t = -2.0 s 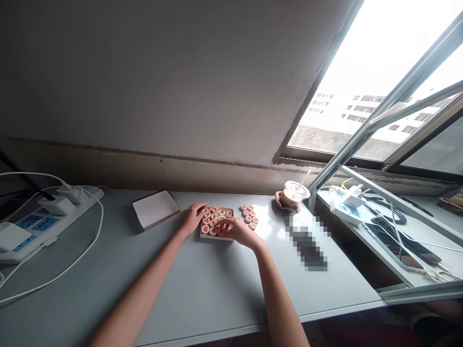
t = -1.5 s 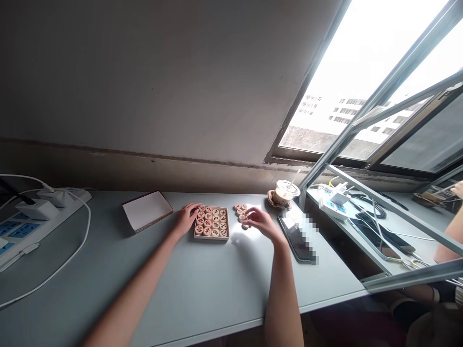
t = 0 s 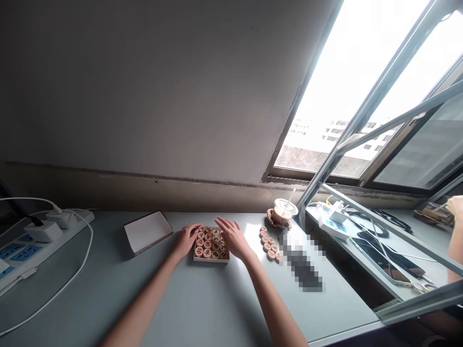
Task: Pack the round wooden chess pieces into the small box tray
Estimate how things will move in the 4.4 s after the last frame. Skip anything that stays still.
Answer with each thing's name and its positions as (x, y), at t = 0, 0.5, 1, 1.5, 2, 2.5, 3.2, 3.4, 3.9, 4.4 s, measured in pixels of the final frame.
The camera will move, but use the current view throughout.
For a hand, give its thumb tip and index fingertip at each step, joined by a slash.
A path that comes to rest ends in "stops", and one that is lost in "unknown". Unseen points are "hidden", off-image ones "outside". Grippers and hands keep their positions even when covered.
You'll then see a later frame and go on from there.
round wooden chess piece: hidden hidden hidden hidden hidden hidden hidden (206, 253) (207, 256) (255, 251)
right hand: (224, 232)/(215, 220) (218, 229)/(216, 227) (211, 231)/(210, 226) (260, 232)/(256, 230) (210, 239)/(205, 234) (255, 238)/(249, 230) (224, 242)/(224, 239) (255, 243)/(253, 240) (209, 258)/(206, 255) (255, 249)/(254, 250)

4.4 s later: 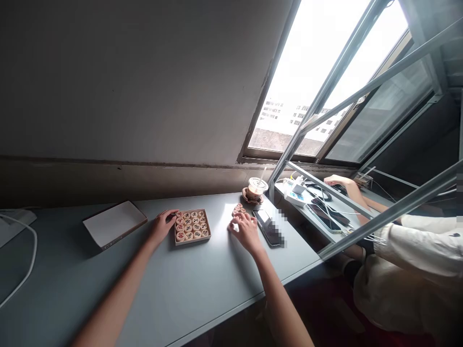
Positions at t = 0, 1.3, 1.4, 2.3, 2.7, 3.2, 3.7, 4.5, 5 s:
round wooden chess piece: (180, 237) (180, 237) (180, 237) (180, 237) (180, 237) (180, 237) (180, 237) (177, 252) (236, 229)
right hand: (232, 224)/(231, 225) (226, 211)/(223, 211) (229, 210)/(225, 207) (227, 216)/(220, 216) (187, 239)/(176, 236) (192, 231)/(191, 225) (231, 224)/(228, 218) (179, 253)/(172, 250) (235, 228)/(234, 224)

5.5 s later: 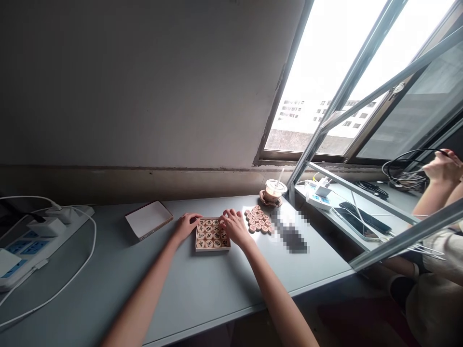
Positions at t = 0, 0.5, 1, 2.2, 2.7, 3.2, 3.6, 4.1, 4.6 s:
round wooden chess piece: hidden (224, 236) (224, 236) (224, 236) (235, 225) hidden hidden hidden hidden
round wooden chess piece: (224, 244) (224, 244) (224, 244) (224, 244) (224, 244) (225, 244) (226, 240) (250, 228) (250, 231)
right hand: (221, 223)/(220, 221) (221, 220)/(222, 218) (236, 217)/(233, 212) (234, 222)/(231, 221) (234, 227)/(232, 223) (226, 238)/(223, 235) (226, 239)/(227, 236) (250, 228)/(249, 227) (251, 227)/(251, 227)

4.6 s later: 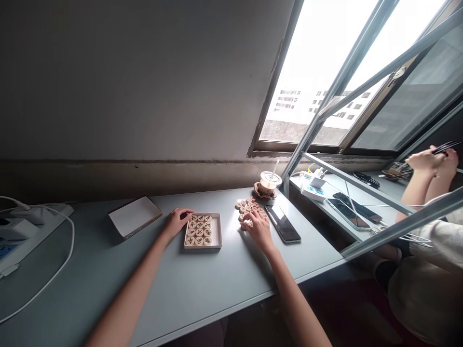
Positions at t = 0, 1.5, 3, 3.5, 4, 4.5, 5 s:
round wooden chess piece: (207, 232) (207, 232) (207, 234) (234, 222) hidden hidden hidden
round wooden chess piece: (206, 241) (206, 241) (206, 241) (206, 241) (208, 241) (234, 226) hidden
right hand: (244, 221)/(244, 221) (217, 224)/(212, 219) (210, 234)/(204, 234) (234, 223)/(234, 221) (210, 242)/(203, 241) (232, 228)/(234, 226) (209, 226)/(203, 218)

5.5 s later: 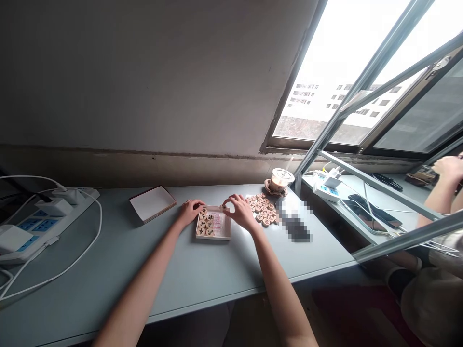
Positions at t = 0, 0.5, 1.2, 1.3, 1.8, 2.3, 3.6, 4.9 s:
round wooden chess piece: (225, 209) (248, 218) hidden hidden hidden hidden hidden hidden
round wooden chess piece: (210, 218) (210, 218) (210, 218) (210, 216) (247, 221) (253, 220) hidden hidden
right hand: (223, 209)/(224, 206) (249, 218)/(247, 216) (214, 222)/(208, 216) (213, 220)/(208, 215) (246, 221)/(246, 216) (252, 217)/(250, 217) (263, 218)/(265, 221) (257, 214)/(257, 216)

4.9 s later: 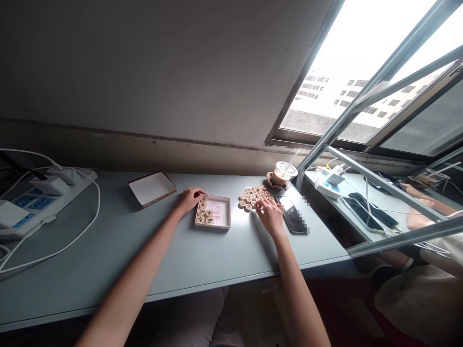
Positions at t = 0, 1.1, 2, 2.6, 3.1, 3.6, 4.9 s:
round wooden chess piece: (210, 214) (210, 215) (256, 212) hidden hidden hidden hidden
right hand: (258, 206)/(257, 208) (210, 217)/(209, 211) (258, 211)/(256, 213) (246, 206)/(243, 206) (252, 209)/(250, 210) (259, 211)/(260, 214) (217, 221)/(218, 214)

